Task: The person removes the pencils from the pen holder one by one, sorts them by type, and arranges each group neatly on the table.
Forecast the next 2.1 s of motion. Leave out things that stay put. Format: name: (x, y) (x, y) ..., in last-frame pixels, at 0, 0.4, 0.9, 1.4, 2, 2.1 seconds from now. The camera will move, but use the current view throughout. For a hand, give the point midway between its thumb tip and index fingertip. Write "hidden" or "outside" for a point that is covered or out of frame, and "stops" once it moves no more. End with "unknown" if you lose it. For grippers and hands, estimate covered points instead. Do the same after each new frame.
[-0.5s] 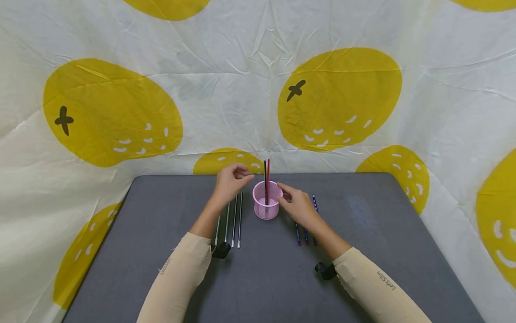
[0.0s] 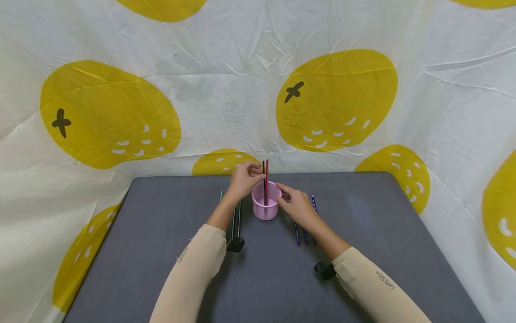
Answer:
black pencil: (264, 183) (265, 184) (264, 184) (261, 175) (245, 164) (240, 165)
left hand: (268, 171) (269, 173) (269, 173) (265, 161) (246, 144) (241, 145)

